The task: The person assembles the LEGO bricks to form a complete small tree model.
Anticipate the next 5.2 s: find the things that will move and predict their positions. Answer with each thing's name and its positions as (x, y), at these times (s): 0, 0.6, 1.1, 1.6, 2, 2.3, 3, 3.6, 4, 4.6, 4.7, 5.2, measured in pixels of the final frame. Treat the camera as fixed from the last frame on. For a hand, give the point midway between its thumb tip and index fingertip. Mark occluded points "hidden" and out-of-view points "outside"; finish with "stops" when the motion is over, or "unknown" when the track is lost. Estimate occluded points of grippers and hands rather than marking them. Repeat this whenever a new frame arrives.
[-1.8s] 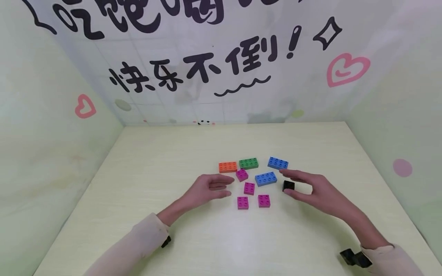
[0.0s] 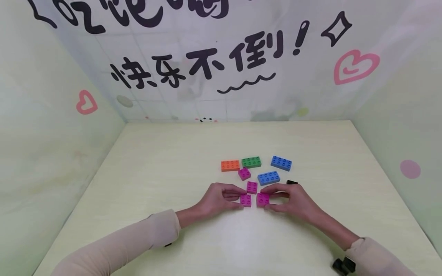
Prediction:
small magenta square brick: (262, 200) (249, 199) stops
right hand: (265, 201) (252, 202) (248, 201) (248, 201) (247, 200) (248, 200) (249, 202) (250, 202) (250, 202) (258, 190) (257, 188) (254, 188)

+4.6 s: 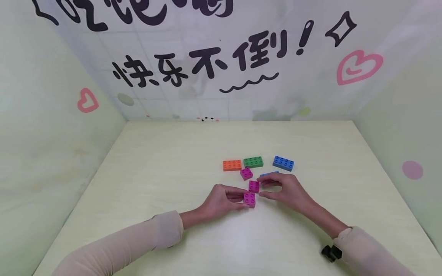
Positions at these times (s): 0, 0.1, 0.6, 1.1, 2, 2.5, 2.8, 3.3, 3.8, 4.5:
small magenta square brick: (253, 186) (253, 186) (253, 186) (253, 188) (252, 185) (254, 188) (252, 192) (251, 196) stops
right hand: (261, 190) (260, 188) (256, 188) (256, 191) (255, 188) (258, 190) (256, 192) (254, 198) stops

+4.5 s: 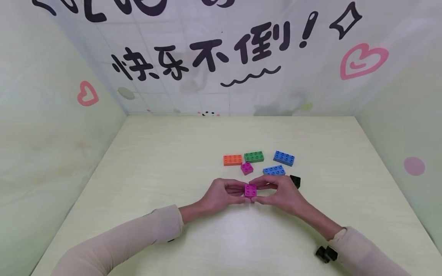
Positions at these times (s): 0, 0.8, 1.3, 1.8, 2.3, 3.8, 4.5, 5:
left hand: (250, 195) (248, 195) (250, 195) (250, 197) (249, 197) (232, 160) stops

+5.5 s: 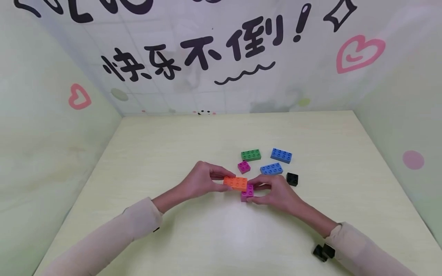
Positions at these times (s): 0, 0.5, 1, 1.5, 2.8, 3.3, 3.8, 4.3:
left hand: (234, 185) (235, 189) (238, 187) (243, 188) stops

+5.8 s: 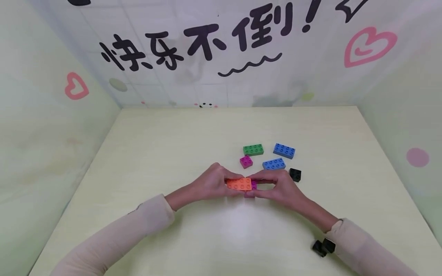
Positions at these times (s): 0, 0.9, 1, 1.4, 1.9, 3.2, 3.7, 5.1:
light blue rectangular brick: (274, 164) (274, 164) (274, 164) (274, 164) (274, 165) (271, 165) (273, 166) (265, 182)
right hand: (249, 189) (253, 187) (259, 184) (283, 162) (281, 161) (276, 167) (279, 167) (270, 183)

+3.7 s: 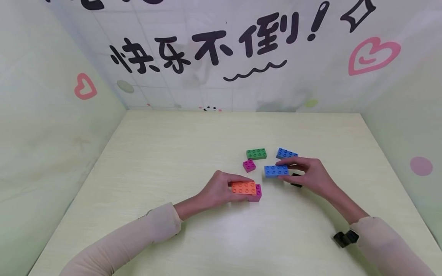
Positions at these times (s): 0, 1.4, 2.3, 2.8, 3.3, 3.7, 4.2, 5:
light blue rectangular brick: (276, 171) (268, 186) stops
left hand: (253, 192) (252, 192) (260, 190) stops
right hand: (282, 172) (273, 187) (272, 190) stops

